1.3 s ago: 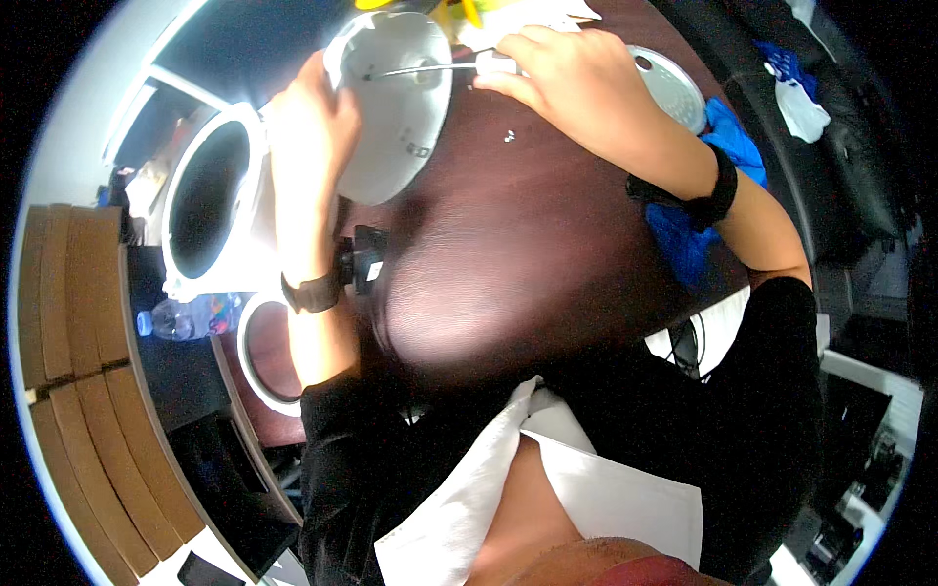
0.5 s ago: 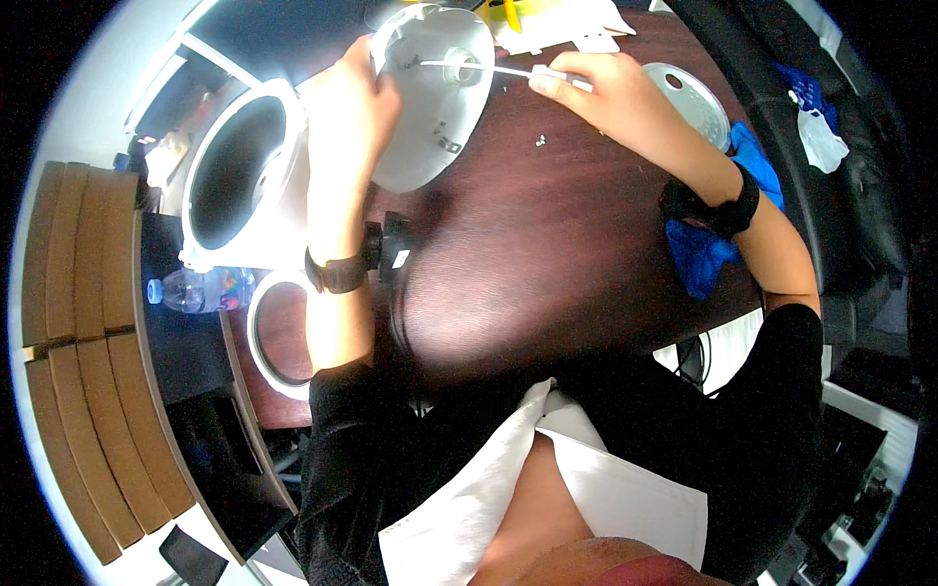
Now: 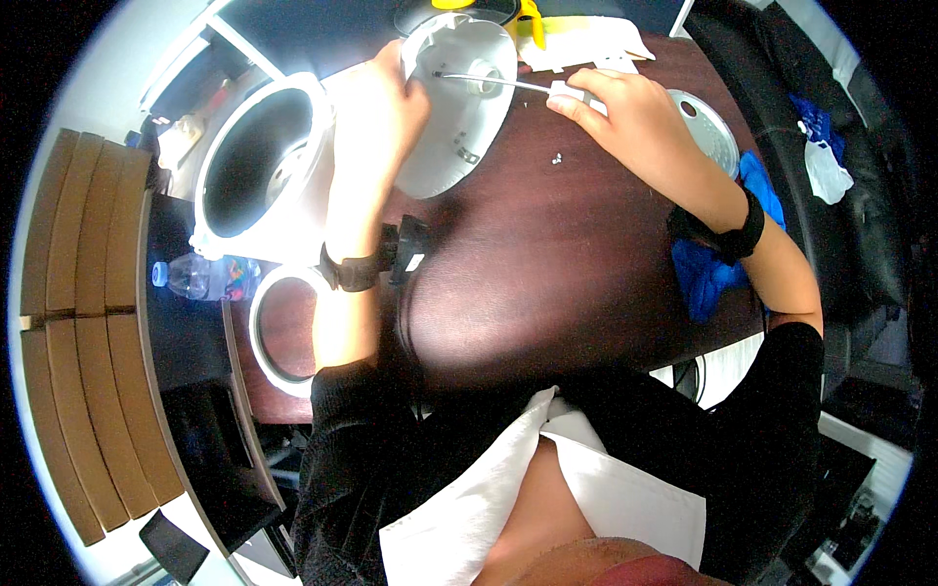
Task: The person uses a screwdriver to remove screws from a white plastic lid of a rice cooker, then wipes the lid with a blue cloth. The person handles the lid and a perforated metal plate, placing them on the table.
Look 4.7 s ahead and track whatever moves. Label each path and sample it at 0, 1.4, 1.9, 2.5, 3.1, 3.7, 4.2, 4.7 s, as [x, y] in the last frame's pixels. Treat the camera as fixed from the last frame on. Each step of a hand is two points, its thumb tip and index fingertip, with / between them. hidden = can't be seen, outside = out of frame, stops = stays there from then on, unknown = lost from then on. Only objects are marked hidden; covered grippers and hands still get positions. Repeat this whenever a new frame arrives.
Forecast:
white plastic rice cooker lid: [453, 103] [458, 104] [458, 107] [460, 104] [454, 104] [452, 86] [471, 83] [463, 81]
screwdriver with white and grey handle: [554, 91] [562, 90] [554, 123] [564, 93] [557, 96] [550, 88] [551, 92] [545, 95]
left hand: [407, 79]/[407, 61] [413, 83]/[417, 53] [417, 81]/[420, 58] [416, 81]/[422, 52] [407, 81]/[418, 50] [403, 65]/[407, 33] stops
right hand: [556, 102]/[573, 90] [564, 104]/[581, 82] [560, 106]/[566, 157] [566, 108]/[584, 90] [555, 110]/[581, 99] [547, 105]/[571, 82] [553, 105]/[580, 95] [546, 109]/[570, 100]

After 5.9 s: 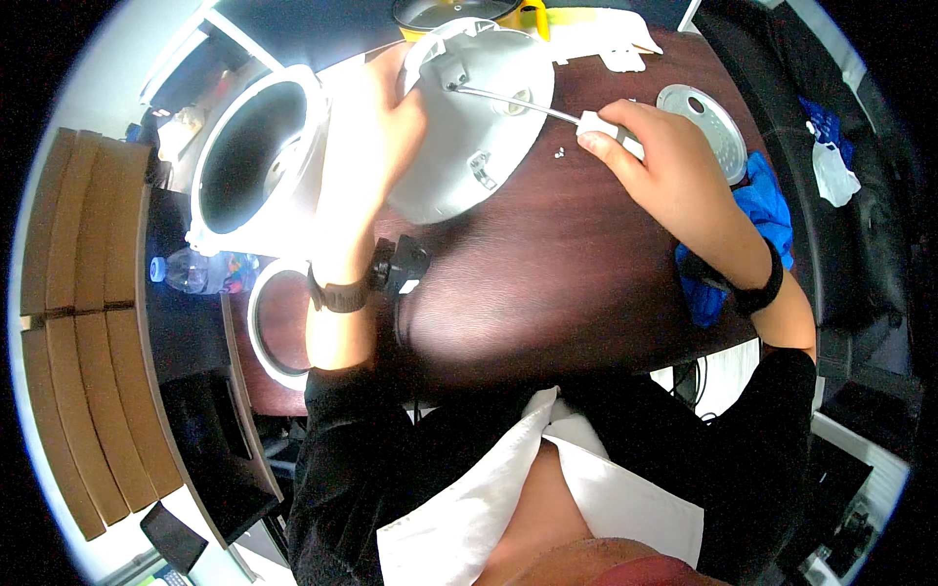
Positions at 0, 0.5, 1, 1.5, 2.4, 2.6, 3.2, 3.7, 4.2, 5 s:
white plastic rice cooker lid: [467, 120] [510, 149] [499, 145] [499, 145] [491, 156] [490, 154] [473, 142] [462, 137] [469, 136] [462, 126]
screwdriver with white and grey handle: [583, 123] [631, 172] [604, 169] [590, 186] [590, 180] [590, 182] [593, 170] [583, 161] [583, 159] [567, 160]
left hand: [413, 73]/[414, 52] [479, 120]/[490, 75] [454, 111]/[464, 65] [454, 109]/[462, 68] [417, 170]/[428, 104] [415, 187]/[411, 117] [408, 178]/[412, 113] [400, 200]/[398, 142] [402, 190]/[400, 155] [404, 181]/[400, 141]
right hand: [586, 140]/[607, 127] [630, 196]/[661, 185] [602, 185]/[619, 183] [603, 172]/[590, 219] [593, 201]/[606, 186] [593, 201]/[605, 188] [594, 189]/[617, 185] [586, 182]/[612, 173] [582, 182]/[614, 175] [564, 173]/[573, 194]

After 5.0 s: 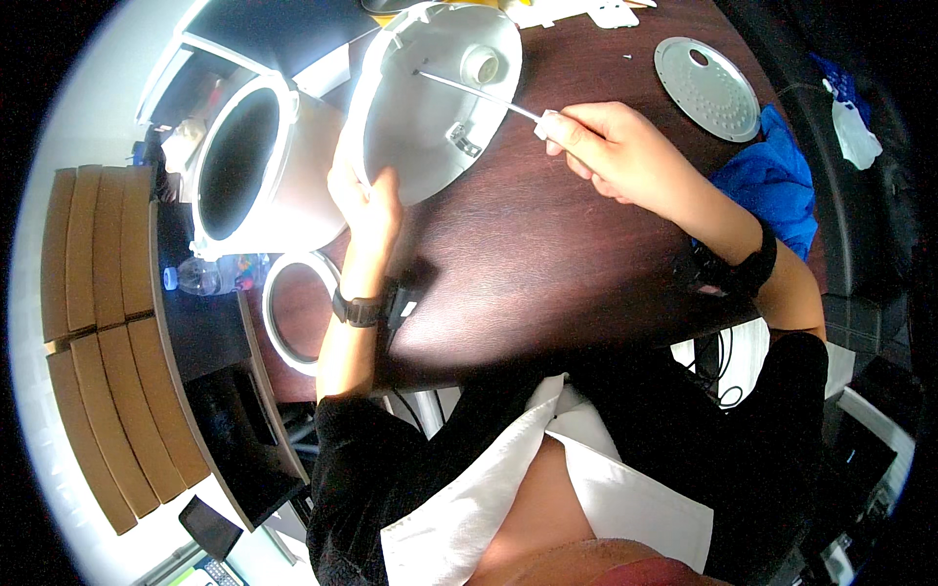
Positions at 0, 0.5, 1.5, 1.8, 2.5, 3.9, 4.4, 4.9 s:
white plastic rice cooker lid: [435, 103] [435, 105] [457, 123] [451, 113] [447, 113] [437, 105] stops
screwdriver with white and grey handle: [544, 123] [551, 99] [576, 169] [571, 137] [573, 134] [562, 96] [567, 95] [556, 112]
left hand: [383, 166]/[374, 128] [374, 159]/[366, 102] [384, 183]/[387, 155] [386, 174]/[383, 129] [384, 171]/[387, 126] [376, 154]/[380, 134] [376, 158]/[380, 128] [374, 156]/[377, 114]
right hand: [540, 137]/[558, 158] [552, 118]/[583, 111] [569, 187]/[600, 189] [568, 154]/[594, 152] [568, 147]/[596, 154] [566, 121]/[596, 103] [571, 119]/[592, 89] [554, 121]/[586, 139]

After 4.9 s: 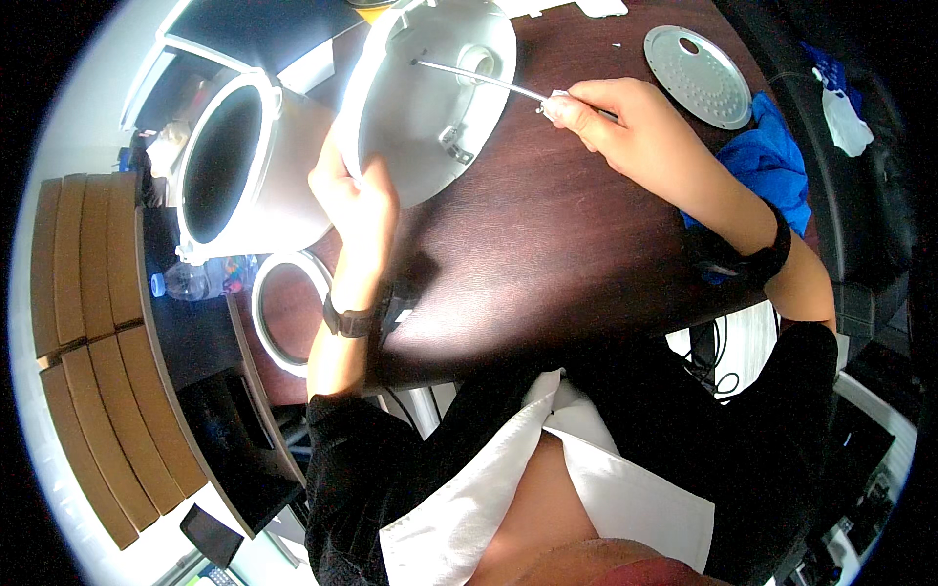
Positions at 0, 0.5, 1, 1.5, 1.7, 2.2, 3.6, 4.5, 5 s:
white plastic rice cooker lid: [428, 98] [431, 93] [425, 96] [421, 99] [420, 91] [417, 92] [419, 91] [433, 118] [445, 60]
screwdriver with white and grey handle: [550, 103] [557, 56] [553, 52] [537, 77] [537, 81] [552, 71] [544, 108] [498, 14] outside
left hand: [364, 151]/[366, 108] [369, 149]/[368, 105] [368, 152]/[368, 107] [364, 152]/[364, 112] [360, 141]/[360, 101] [361, 142]/[358, 100] [354, 136]/[356, 94] [354, 142]/[368, 112] [390, 135]/[369, 88]
right hand: [548, 112]/[581, 130] [566, 76]/[583, 38] [552, 66]/[563, 47] [541, 87]/[553, 105] [536, 91]/[550, 101] [553, 93]/[567, 59] [551, 92]/[552, 140] [482, 44]/[501, 29] [533, 0]/[542, 5]

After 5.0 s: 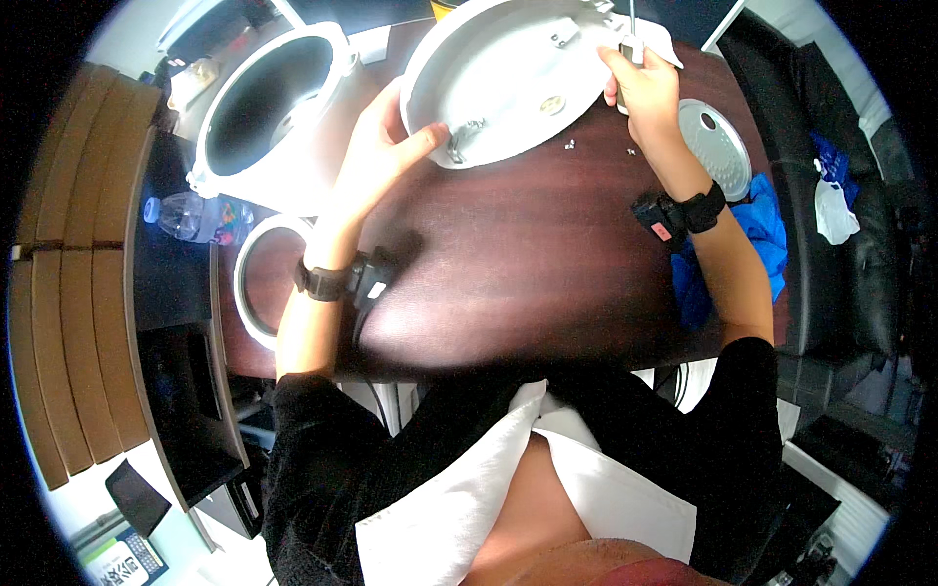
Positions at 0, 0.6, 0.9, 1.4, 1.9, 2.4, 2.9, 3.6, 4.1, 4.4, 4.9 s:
white plastic rice cooker lid: [509, 78] [468, 71] [469, 81] [483, 92] [488, 86] [492, 87] [497, 91] [489, 89] [490, 88] [485, 88] [483, 84]
screwdriver with white and grey handle: [632, 44] [664, 57] [594, 30] [598, 47] [625, 68] [602, 122] [605, 130] [588, 137] [590, 132] [603, 120] [577, 136]
left hand: [445, 128]/[435, 80] [391, 74]/[381, 56] [417, 55]/[410, 23] [430, 94]/[418, 75] [459, 110]/[425, 75] [448, 107]/[423, 82] [433, 103]/[428, 91] [411, 113]/[415, 97] [413, 100]/[413, 88] [411, 98]/[411, 85] [406, 95]/[407, 87]
right hand: [596, 50]/[601, 56] [624, 75]/[635, 65] [557, 49]/[569, 15] [576, 61]/[579, 56] [601, 78]/[613, 75] [597, 138]/[609, 120] [600, 149]/[613, 130] [579, 155]/[597, 155] [581, 143]/[589, 151] [596, 136]/[617, 122] [574, 138]/[566, 161]

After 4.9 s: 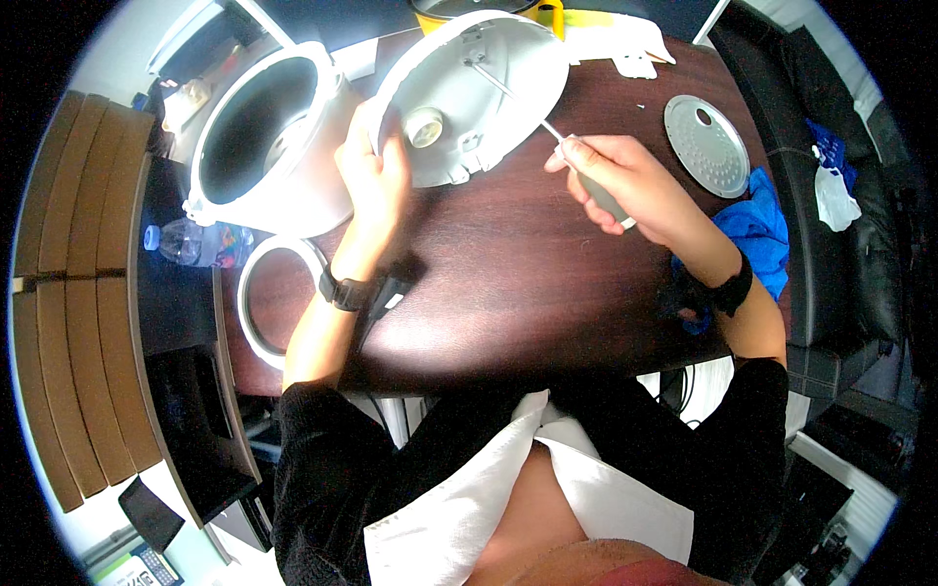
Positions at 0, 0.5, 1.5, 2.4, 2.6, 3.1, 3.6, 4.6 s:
white plastic rice cooker lid: [469, 97] [470, 104] [458, 101] [470, 109] [469, 110] [459, 110] stops
screwdriver with white and grey handle: [567, 145] [588, 131] [567, 128] [604, 114] [607, 117] [582, 127] [591, 112] [578, 111]
left hand: [392, 113]/[393, 104] [394, 118]/[395, 106] [390, 119]/[390, 101] [415, 118]/[411, 86] [413, 123]/[412, 90] [406, 124]/[402, 92] [404, 122]/[401, 91] [396, 117]/[396, 90]
right hand: [563, 148]/[557, 171] [576, 149]/[599, 140] [563, 138]/[571, 156] [597, 132]/[628, 124] [599, 133]/[627, 123] [569, 139]/[588, 146] [583, 130]/[607, 116] [574, 129]/[597, 119]

